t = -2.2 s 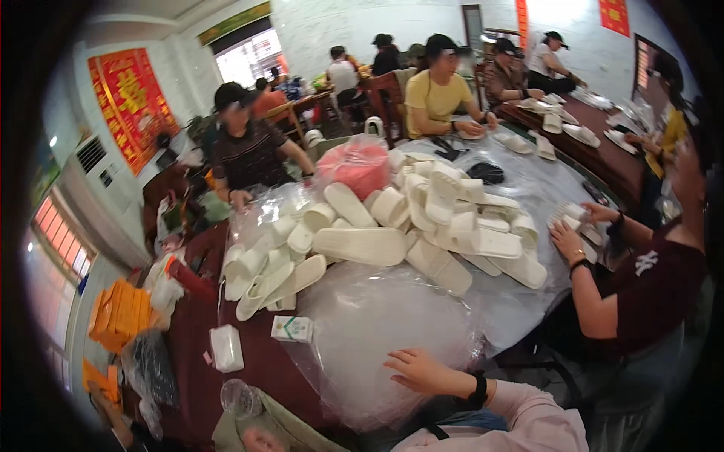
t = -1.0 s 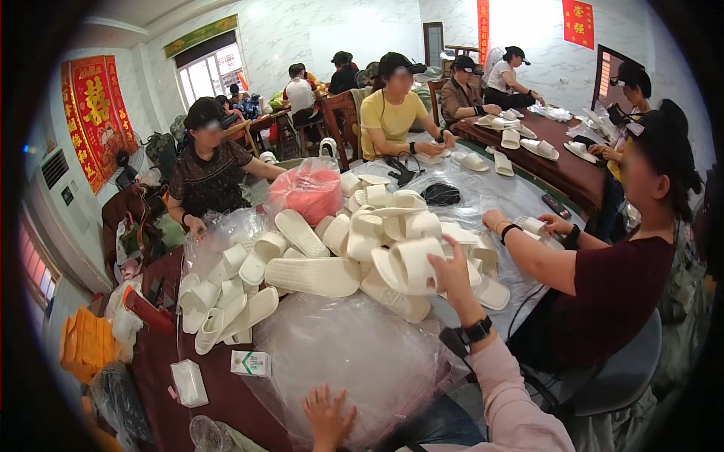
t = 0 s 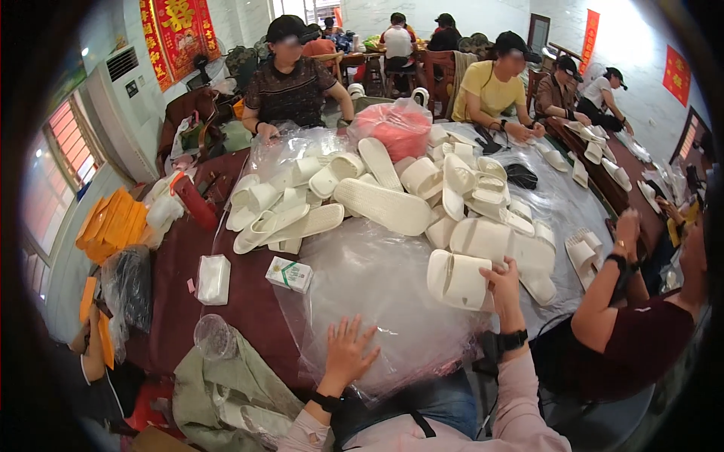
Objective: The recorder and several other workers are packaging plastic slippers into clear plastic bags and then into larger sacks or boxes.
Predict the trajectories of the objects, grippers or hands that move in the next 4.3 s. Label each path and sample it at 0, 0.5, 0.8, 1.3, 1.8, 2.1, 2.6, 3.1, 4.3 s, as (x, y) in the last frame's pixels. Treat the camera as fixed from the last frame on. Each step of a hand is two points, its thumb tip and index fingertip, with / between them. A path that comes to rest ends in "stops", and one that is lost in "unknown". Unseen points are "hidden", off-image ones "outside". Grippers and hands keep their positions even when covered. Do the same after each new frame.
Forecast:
pair of white slippers: (480, 266) (420, 290) (425, 298) (427, 300) (438, 291) (451, 370) (453, 368) (430, 361) (419, 334)
left hand: (377, 349)/(373, 328) (379, 348)/(374, 330) (378, 350)/(371, 332) (378, 369)/(381, 351) (369, 377)/(373, 358) (367, 367)/(371, 355) (362, 355)/(367, 347) (380, 364)/(377, 345) (414, 370)/(429, 351)
right hand: (483, 272)/(498, 258) (420, 295)/(438, 276) (424, 303)/(449, 284) (442, 308)/(446, 285) (448, 296)/(448, 282) (467, 369)/(456, 360) (464, 373)/(457, 360) (438, 370)/(432, 355) (425, 354)/(427, 336)

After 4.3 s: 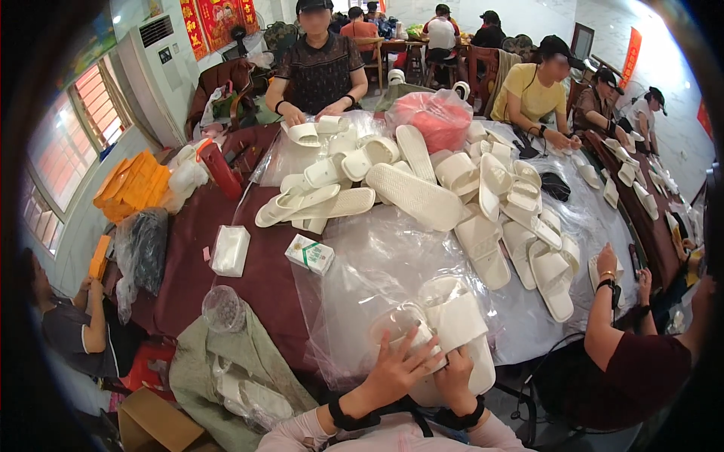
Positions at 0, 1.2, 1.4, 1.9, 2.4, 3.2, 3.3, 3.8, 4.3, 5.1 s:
pair of white slippers: (436, 334) (423, 327) (423, 314) (406, 311) (410, 310) (411, 290) (412, 290) (405, 279) (409, 276) (409, 271)
clear plastic bag: (396, 299) (408, 295) (413, 285) (409, 295) (411, 300) (410, 289) (410, 290) (408, 285) stops
left hand: (423, 369)/(441, 352) (396, 346)/(388, 318) (394, 349)/(392, 322) (374, 342)/(349, 306) (364, 327)/(358, 312) (381, 346)/(375, 322) (381, 347)/(376, 323) (358, 335)/(348, 319) (366, 347)/(366, 325) (366, 342)/(357, 315)
right hand: (436, 355)/(442, 336) (422, 340)/(424, 326) (427, 322)/(434, 302) (409, 334)/(416, 315) (418, 383)/(431, 347) (428, 353)/(424, 324) (421, 358)/(415, 329) (399, 346)/(401, 315) (422, 335)/(427, 310) (429, 342)/(444, 323)

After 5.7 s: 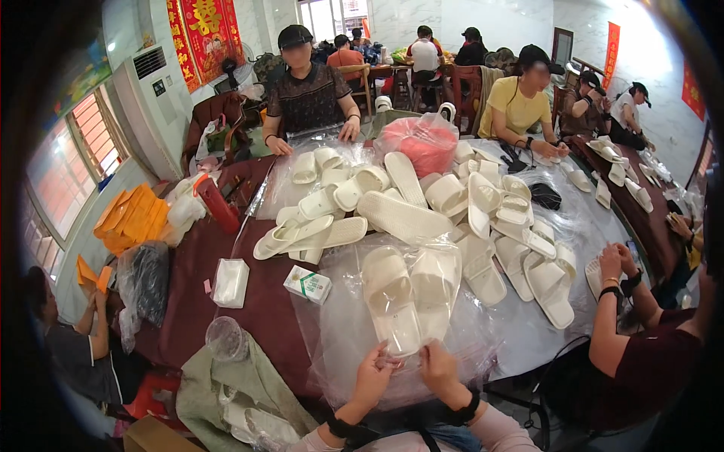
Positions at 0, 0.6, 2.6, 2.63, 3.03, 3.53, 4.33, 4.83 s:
left hand: (393, 362)/(387, 343) (400, 365)/(401, 353) (407, 384)/(414, 368) (410, 386)/(416, 369) (403, 379)/(412, 371) (400, 365)/(413, 370) (417, 362)/(427, 369) (414, 366)/(423, 367)
right hand: (425, 351)/(427, 349) (403, 368)/(411, 337) (417, 383)/(419, 361) (418, 385)/(417, 364) (408, 388)/(404, 374) (417, 370)/(415, 371) (417, 385)/(416, 392) (421, 381)/(415, 366)

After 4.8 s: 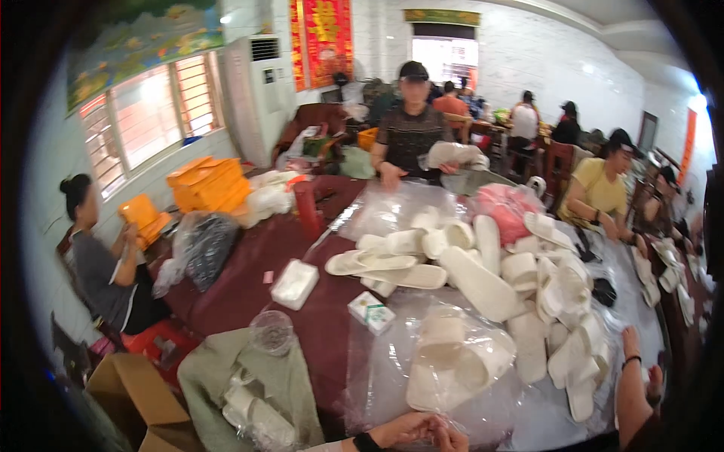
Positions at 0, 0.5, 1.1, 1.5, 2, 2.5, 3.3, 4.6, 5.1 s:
left hand: (435, 416)/(443, 420) (433, 418)/(439, 421) (424, 421)/(434, 422) (433, 423)/(444, 421) (435, 419)/(443, 417) (434, 415)/(441, 416) (420, 420)/(431, 420) (428, 415)/(440, 419) (428, 411)/(443, 419)
right hand: (437, 431)/(439, 416) (442, 429)/(445, 424) (455, 419)/(445, 426) (446, 425)/(434, 431) (439, 426)/(441, 426) (440, 426)/(446, 427) (444, 419)/(435, 427) (443, 419)/(446, 414) (455, 415)/(450, 422)

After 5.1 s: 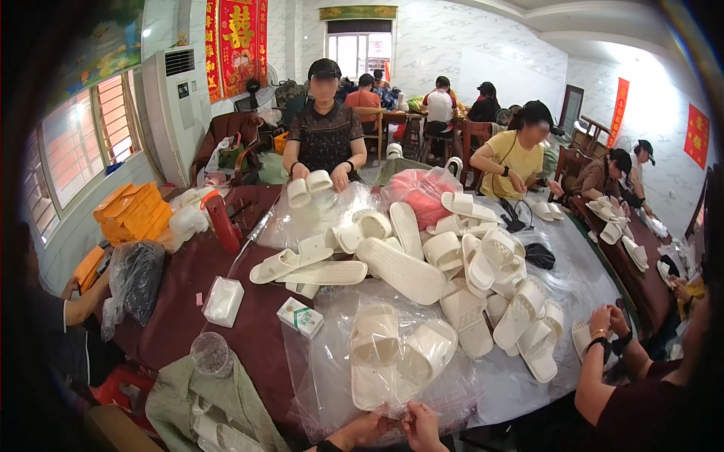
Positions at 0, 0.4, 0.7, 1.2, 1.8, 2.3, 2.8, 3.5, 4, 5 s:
left hand: (386, 404)/(404, 409) (388, 409)/(402, 409) (389, 410)/(401, 408) (391, 411)/(401, 406) (393, 413)/(405, 410) (394, 408)/(411, 409) (393, 408)/(408, 408) (394, 408)/(407, 412) (392, 410)/(405, 412) (396, 415)/(404, 414)
right hand: (413, 403)/(410, 411) (408, 409)/(404, 399) (403, 419)/(405, 403) (404, 418)/(408, 413) (411, 405)/(405, 412) (408, 411)/(416, 407) (409, 418)/(412, 414) (417, 407)/(411, 418) (411, 410)/(406, 417) (407, 421)/(405, 419)

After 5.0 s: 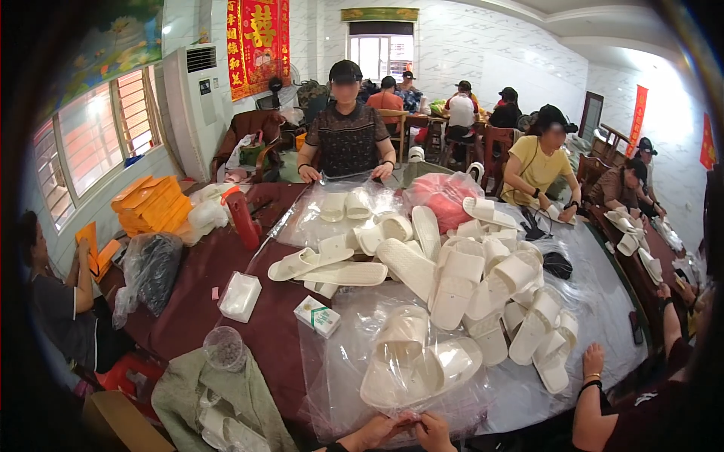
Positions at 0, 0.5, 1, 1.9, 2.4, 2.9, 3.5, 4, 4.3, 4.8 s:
pair of white slippers: (416, 359) (413, 362) (405, 361) (369, 367) (330, 362) (238, 341) (161, 397) (224, 439) (233, 442) (240, 445)
clear plastic bag: (416, 364) (413, 365) (405, 363) (366, 371) (326, 368) (231, 347) (154, 394) (223, 440) (233, 442) (240, 447)
left hand: (406, 418)/(414, 418) (402, 417)/(411, 415) (382, 403)/(383, 413) (357, 413)/(359, 409) (330, 401)/(333, 405) (230, 383)/(228, 375) (113, 384)/(116, 379) (191, 429)/(190, 437) (198, 434)/(206, 434) (202, 442)/(211, 443)
right hand: (417, 425)/(415, 423) (427, 414)/(428, 407) (422, 407)/(429, 396) (410, 407)/(420, 395) (410, 406)/(419, 390) (415, 405)/(423, 389) (421, 402)/(426, 385) unknown

